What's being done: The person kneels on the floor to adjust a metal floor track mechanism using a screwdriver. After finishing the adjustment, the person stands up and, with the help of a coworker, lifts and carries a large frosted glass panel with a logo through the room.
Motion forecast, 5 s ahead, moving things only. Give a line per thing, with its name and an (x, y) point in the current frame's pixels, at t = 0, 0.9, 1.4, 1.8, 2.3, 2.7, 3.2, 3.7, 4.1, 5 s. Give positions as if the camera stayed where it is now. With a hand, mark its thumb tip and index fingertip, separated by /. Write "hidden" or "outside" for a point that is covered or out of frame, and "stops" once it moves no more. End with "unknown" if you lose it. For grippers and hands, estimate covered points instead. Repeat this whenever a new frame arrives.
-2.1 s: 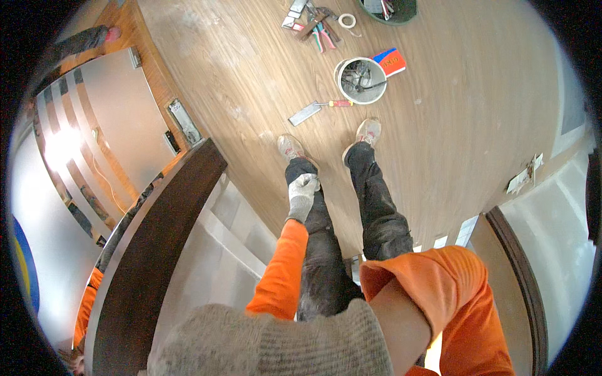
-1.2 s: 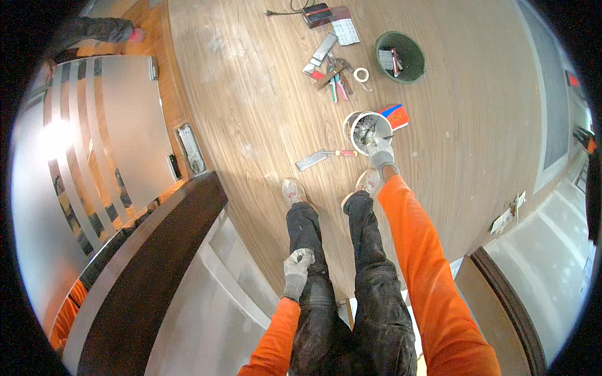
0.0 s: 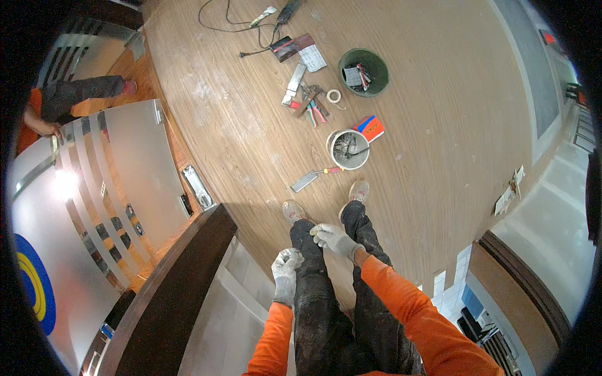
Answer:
left hand: (295, 251)/(296, 250) (352, 150)/(351, 150) (340, 149)/(339, 148) (348, 152)/(346, 152) (338, 196)/(337, 195) (331, 246)/(330, 242) (325, 247)/(327, 245) (315, 245)/(319, 242) (307, 242)/(312, 240) (319, 251)/(320, 249)
right hand: (317, 232)/(311, 235) (381, 171)/(378, 173) (376, 172)/(372, 174) (377, 173)/(374, 174) (365, 169)/(361, 167) (346, 162)/(343, 162) (344, 146)/(345, 146) (331, 174)/(330, 175) (328, 169)/(326, 167) (338, 195)/(340, 196)

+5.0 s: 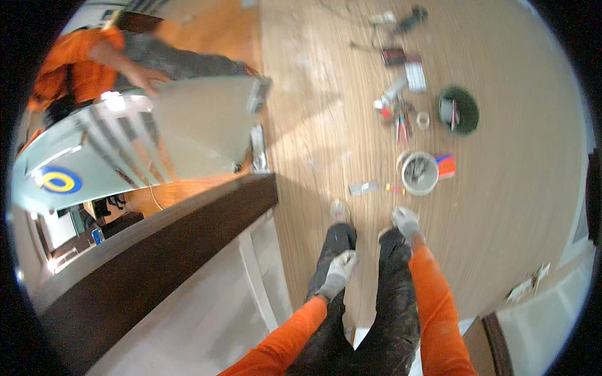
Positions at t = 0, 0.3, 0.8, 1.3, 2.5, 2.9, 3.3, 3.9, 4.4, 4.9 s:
left hand: (356, 257)/(357, 256) (313, 262)/(316, 259) (299, 329)/(298, 329) (217, 286)/(224, 289) (235, 288)/(235, 285) (234, 278)/(236, 273) (200, 198)/(211, 197) (199, 155)/(208, 157) (105, 132)/(113, 127) (133, 130)/(141, 127)
right hand: (392, 213)/(393, 215) (379, 172)/(379, 170) (324, 174)/(330, 171) (274, 145)/(279, 152) (242, 115)/(278, 86) (279, 144)/(280, 150) (275, 84)/(276, 88) (237, 65)/(241, 68) (199, 61)/(206, 67) (191, 68)/(197, 72)

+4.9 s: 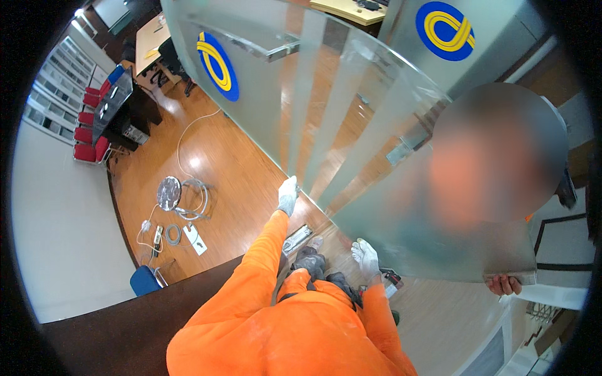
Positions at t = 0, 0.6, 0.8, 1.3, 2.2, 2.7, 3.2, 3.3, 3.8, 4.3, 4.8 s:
left hand: (293, 176)/(297, 181) (308, 180)/(309, 177) (300, 182)/(302, 178) (300, 182)/(301, 178) (469, 150)/(485, 133) (420, 52)/(405, 36) (505, 133)/(508, 123) (515, 147)/(523, 140) (555, 206)/(556, 198) (553, 239)/(552, 232) (559, 253)/(555, 254)
right hand: (362, 242)/(358, 239) (349, 226)/(344, 220) (356, 222)/(346, 213) (378, 213)/(366, 201) (429, 243)/(422, 233) (443, 256)/(434, 249) (439, 263)/(435, 255) (441, 254)/(436, 245) (478, 262)/(476, 254) (482, 287)/(480, 278) (469, 292)/(468, 282)

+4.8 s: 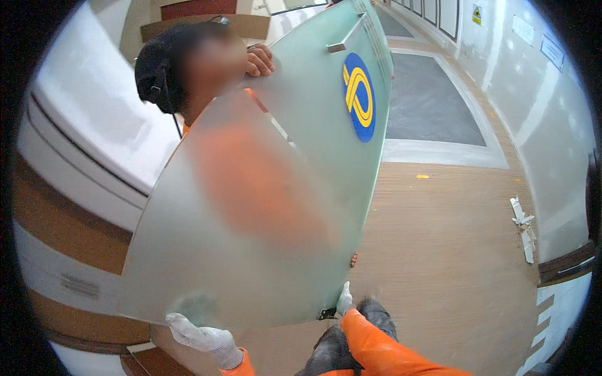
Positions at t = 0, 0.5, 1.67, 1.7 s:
left hand: (173, 314)/(186, 298) (227, 304)/(203, 294) (279, 172)/(272, 171) (276, 173)/(275, 170)
right hand: (348, 282)/(335, 283) (365, 262)/(355, 270) (371, 219)/(366, 232) (370, 217)/(366, 230)

